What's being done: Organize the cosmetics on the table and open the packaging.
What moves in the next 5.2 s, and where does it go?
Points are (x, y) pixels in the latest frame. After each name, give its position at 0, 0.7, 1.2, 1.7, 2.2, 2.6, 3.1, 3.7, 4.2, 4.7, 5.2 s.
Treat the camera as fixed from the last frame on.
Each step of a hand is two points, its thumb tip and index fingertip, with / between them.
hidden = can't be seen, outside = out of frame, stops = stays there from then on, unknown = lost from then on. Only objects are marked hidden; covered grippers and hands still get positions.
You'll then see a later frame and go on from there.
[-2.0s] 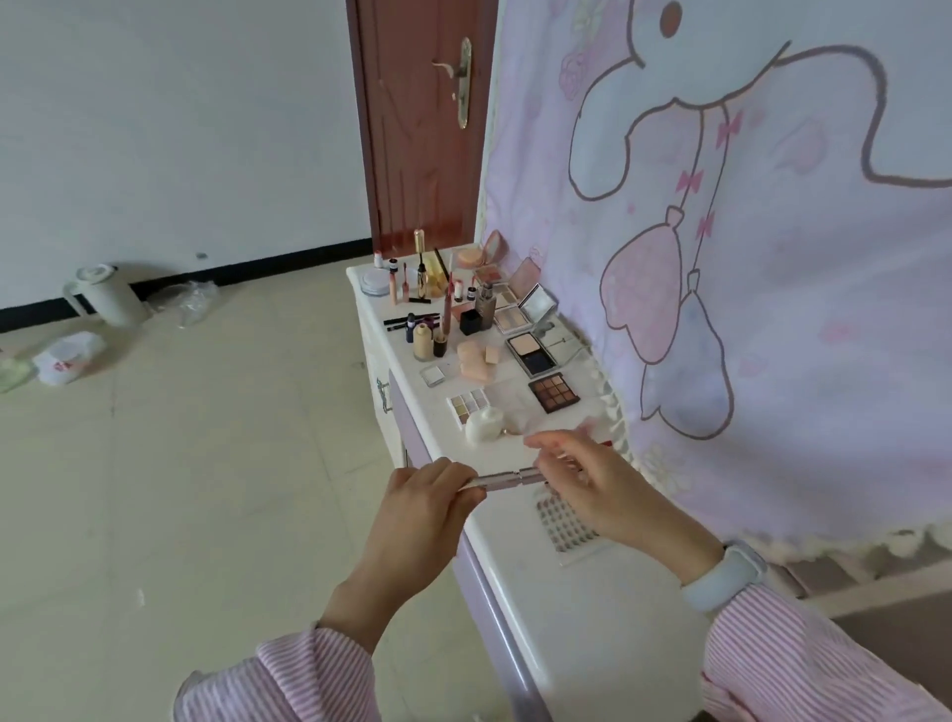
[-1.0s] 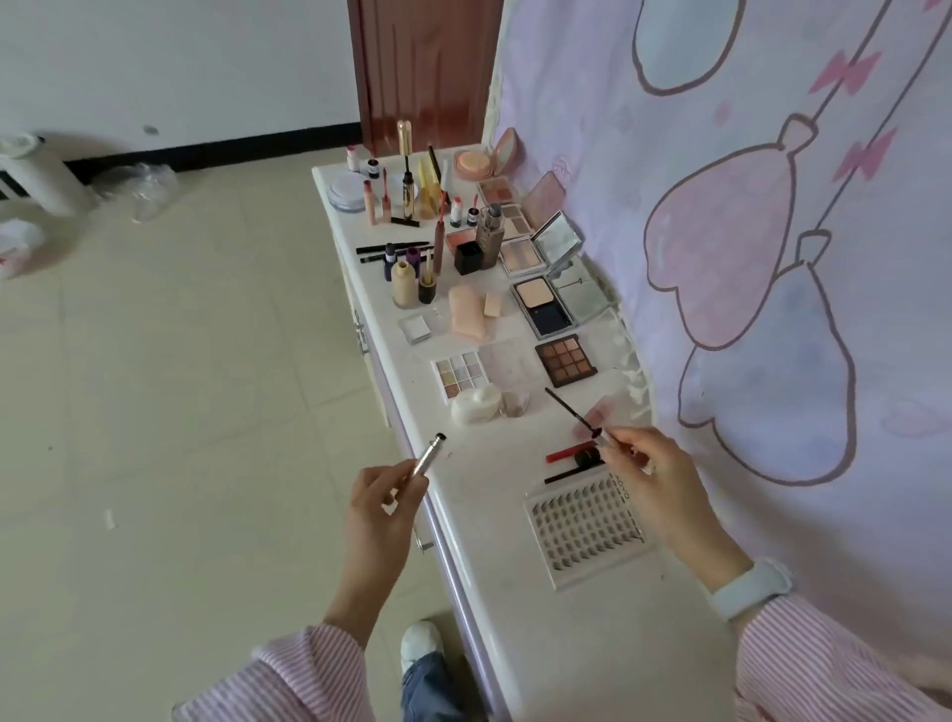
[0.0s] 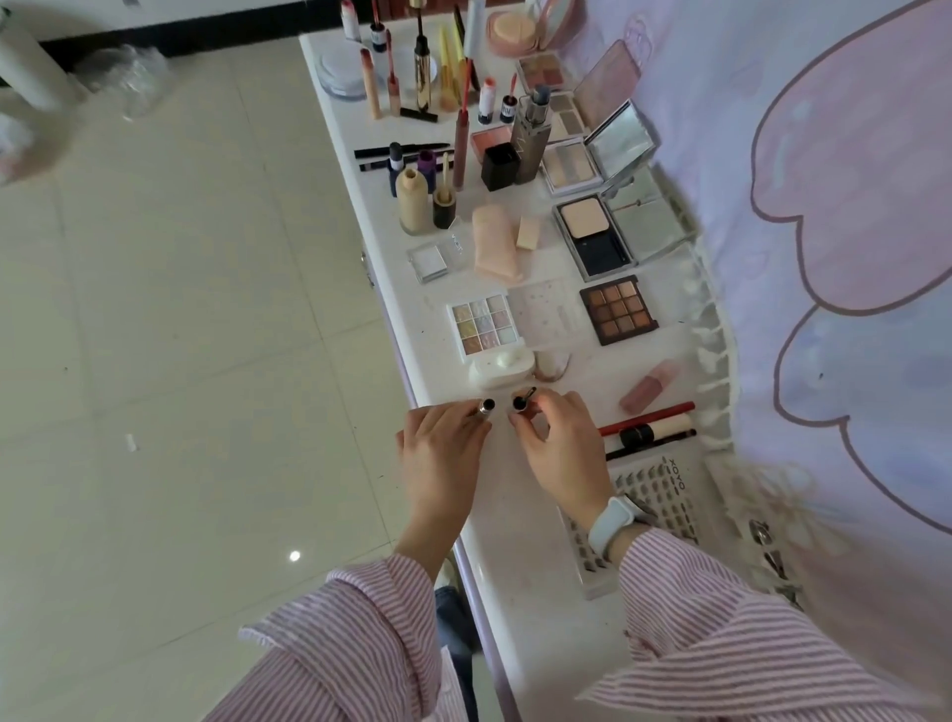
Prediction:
pink lip gloss tube: (640, 396) (639, 421) (639, 446) (613, 519) (619, 501) (588, 510) (540, 519) (541, 511) (540, 524) (481, 490) (468, 457)
pink lip gloss applicator cap: (665, 374) (631, 404) (599, 431) (574, 516) (575, 483) (565, 467) (602, 526) (600, 517) (605, 526) (642, 477) (546, 452)
left hand: (485, 420)/(481, 407) (479, 443)/(438, 397) (485, 456)/(460, 413) (601, 525)/(579, 497) (597, 501)/(592, 459) (598, 513)/(603, 500) (564, 534)/(567, 507) (559, 523)/(556, 491) (558, 534)/(551, 502) (482, 499)/(487, 495) (482, 460)/(475, 448)
right hand: (512, 418)/(522, 401) (629, 386)/(659, 358) (619, 444)/(622, 431) (631, 470)/(610, 495) (630, 492)/(617, 481) (605, 510)/(596, 525) (608, 505)/(604, 506) (585, 501)/(572, 498) (587, 529)/(577, 498) (635, 490)/(624, 456) (535, 463)/(536, 446)

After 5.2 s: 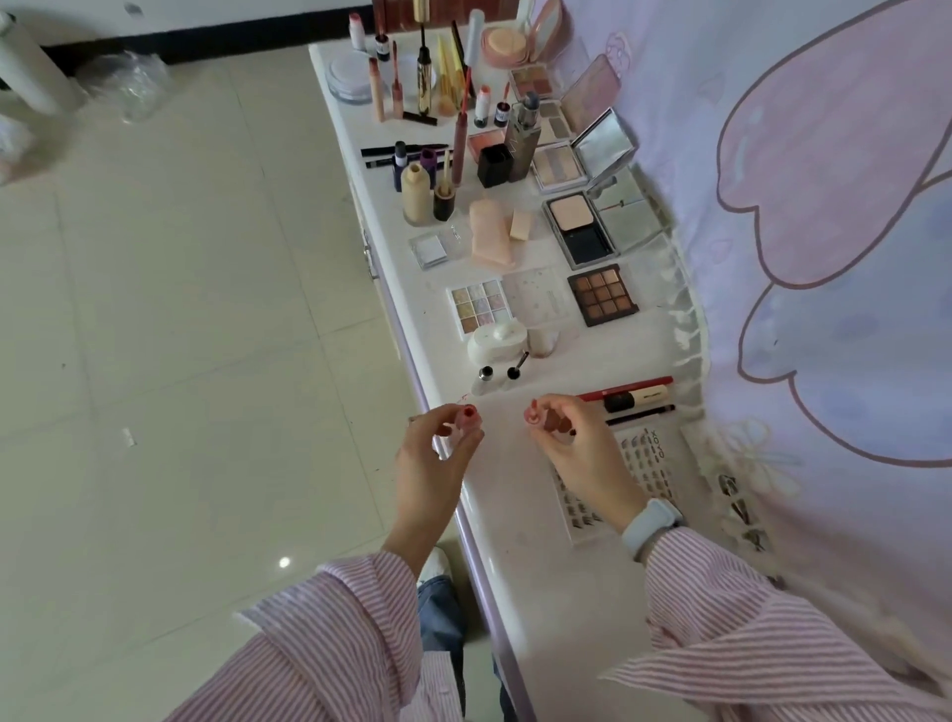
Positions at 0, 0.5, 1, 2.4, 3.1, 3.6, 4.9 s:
silver mascara tube: (482, 381) (482, 381) (482, 381) (476, 386) (496, 366) (463, 364) (472, 369)
mascara wand with silver cap: (513, 374) (513, 374) (513, 374) (535, 361) (529, 364) (528, 362) (515, 364)
pink lip gloss tube: (467, 420) (483, 406) stops
pink lip gloss applicator cap: (537, 417) (508, 402) stops
red liner pencil: (626, 389) (626, 389) (626, 389) (626, 389) (626, 389) (626, 389) (578, 382)
left hand: (479, 423)/(474, 411) (489, 416)/(478, 395) (487, 421)/(455, 388) (488, 423)/(475, 389) (473, 381)/(472, 363) (465, 383)/(465, 373) (452, 426)/(435, 388)
right hand: (527, 426)/(528, 412) (514, 417)/(517, 381) (527, 389)/(525, 369) (555, 380)/(553, 362) (506, 377)/(507, 357) (518, 376)/(518, 360) (594, 383)/(588, 379)

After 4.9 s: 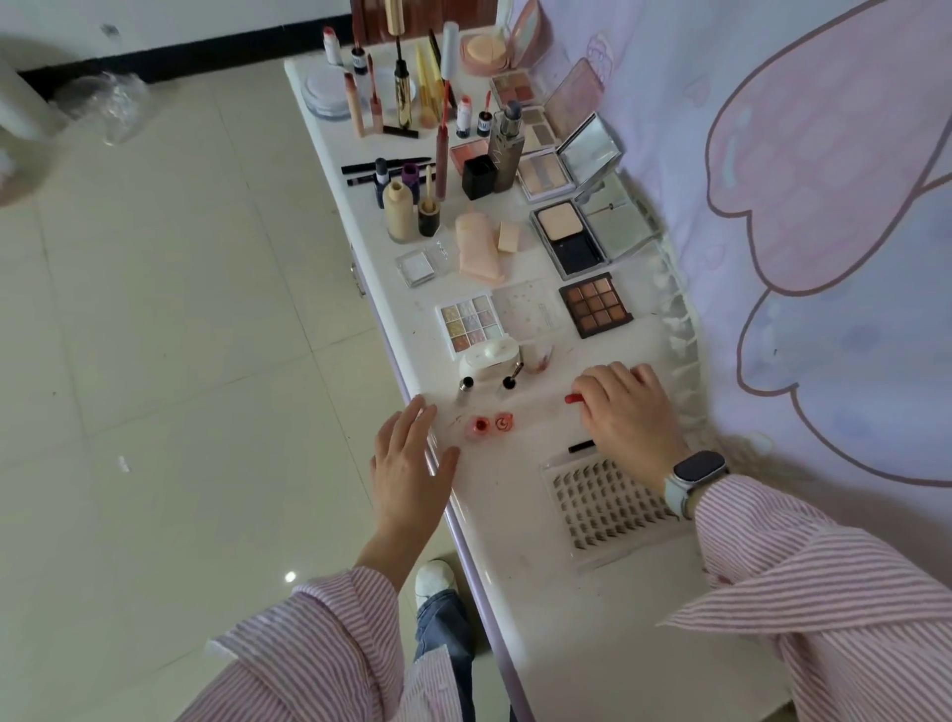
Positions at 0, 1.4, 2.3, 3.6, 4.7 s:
red liner pencil: (577, 397) (596, 472) (581, 368) (574, 364) (574, 364)
cream lip tint tube: (652, 406) (652, 406) hidden hidden (529, 498)
black lip tint applicator cap: (620, 415) (620, 415) (620, 415) (620, 397) (560, 504)
left hand: (449, 447)/(430, 409) (556, 478)/(554, 484) (505, 477)/(508, 462) (518, 541)/(495, 483) (536, 509)/(529, 506)
right hand: (594, 396)/(588, 393) (622, 432)/(609, 446) (627, 348)/(625, 339) (637, 406)/(622, 376) (552, 490)/(541, 494)

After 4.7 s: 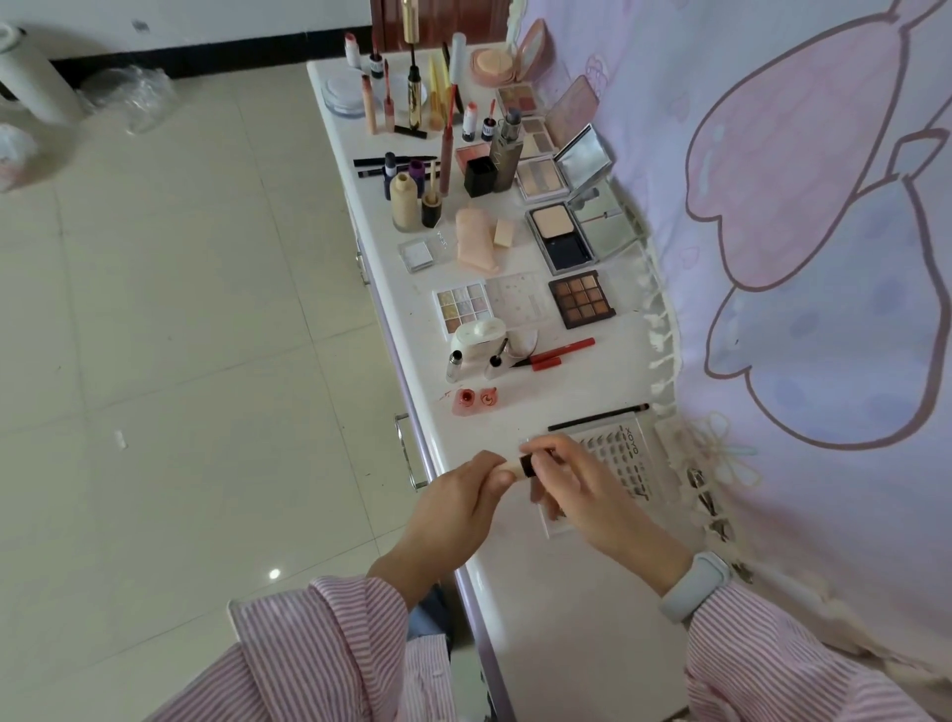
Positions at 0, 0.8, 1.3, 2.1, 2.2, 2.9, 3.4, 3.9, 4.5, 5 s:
cream lip tint tube: (507, 469) (524, 450) (535, 454) (559, 377) stops
black lip tint applicator cap: (531, 464) (554, 444) (574, 453) (594, 370) (585, 367) stops
black eyeliner pencil: (598, 417) (598, 417) (598, 417) (598, 417) (598, 417) (598, 417) (613, 423) (616, 471) (584, 527) (546, 519)
left hand: (510, 468)/(505, 472) (526, 446)/(523, 441) (541, 452)/(533, 444) (567, 376)/(557, 362) (562, 370)/(550, 358) (556, 483)/(546, 436) (544, 508)/(530, 477) (514, 499)/(503, 463) (537, 498)/(529, 510) (551, 490)/(525, 492)
right hand: (525, 453)/(515, 457) (557, 436)/(545, 432) (577, 446)/(559, 427) (586, 371)/(588, 360) (581, 370)/(582, 358) (606, 446)/(597, 427) (613, 453)/(606, 425) (590, 449)/(595, 439) (588, 463)/(572, 475) (566, 471)/(549, 479)

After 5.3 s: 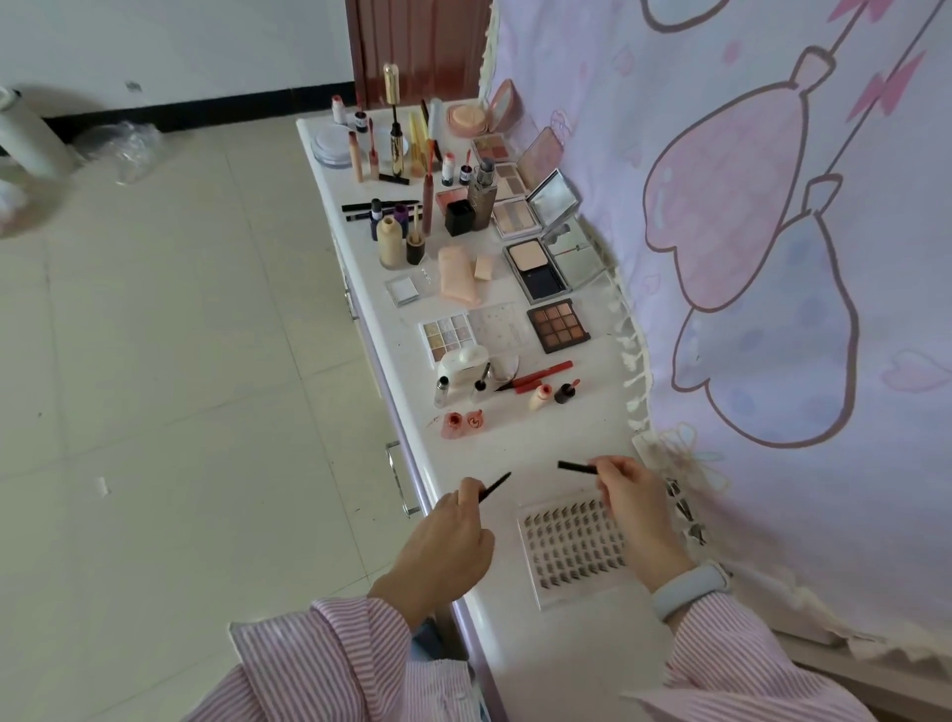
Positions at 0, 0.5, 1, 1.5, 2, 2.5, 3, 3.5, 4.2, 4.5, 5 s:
black eyeliner pencil: (491, 488) (518, 456) (538, 442) (535, 521) stops
black eyeliner cap: (579, 467) (529, 431) (543, 426) stops
clear false eyelash case: (577, 542) (577, 542) (577, 542) (559, 557) (560, 560) (550, 509) (550, 517) (551, 498) (544, 494) stops
left hand: (481, 509)/(486, 484) (474, 512)/(492, 479) (495, 491)/(499, 467) (467, 540)/(485, 506) (484, 536)/(492, 518) (540, 470)/(567, 489) (542, 468)/(561, 482) (548, 472)/(548, 456) (558, 496)/(533, 427) (562, 491)/(515, 418) (557, 487)/(518, 414)
right hand: (593, 461)/(578, 467) (547, 439)/(537, 432) (582, 506)/(576, 484) (547, 605)/(560, 499) (559, 618)/(546, 504) (543, 547)/(558, 472) (564, 561)/(548, 484) (578, 550)/(562, 478) (572, 546)/(559, 473) (583, 546)/(569, 484) (577, 565)/(571, 504)

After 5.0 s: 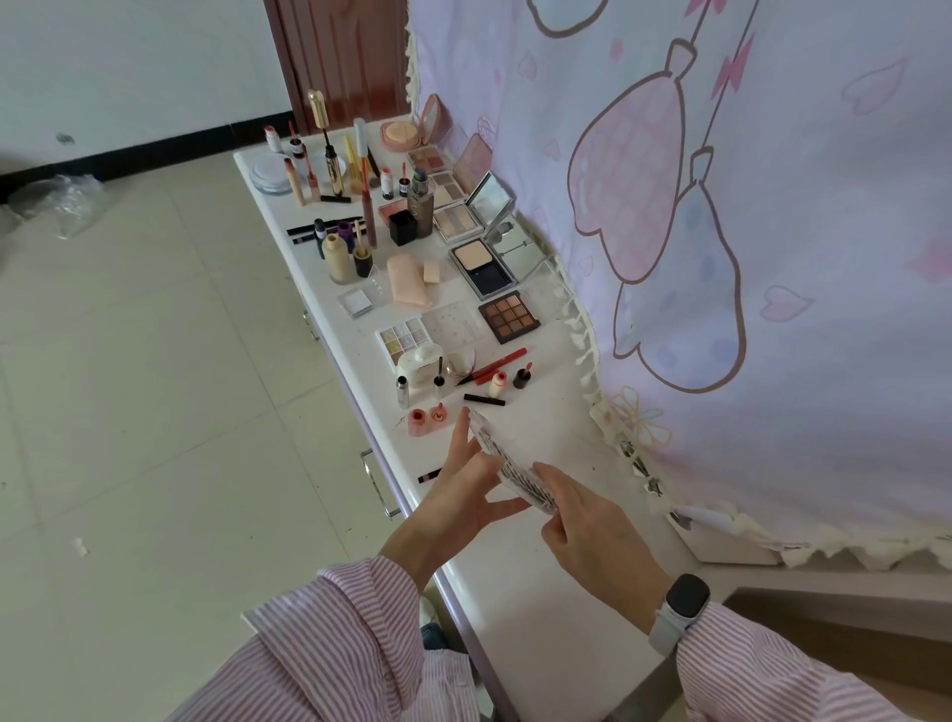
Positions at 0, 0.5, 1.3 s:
clear false eyelash case: (513, 466) (506, 550) (521, 547)
left hand: (514, 459)/(475, 400) (464, 491)/(488, 462) (510, 540)/(487, 472)
right hand: (546, 531)/(534, 476) (595, 467)/(572, 439) (608, 480)/(603, 434)

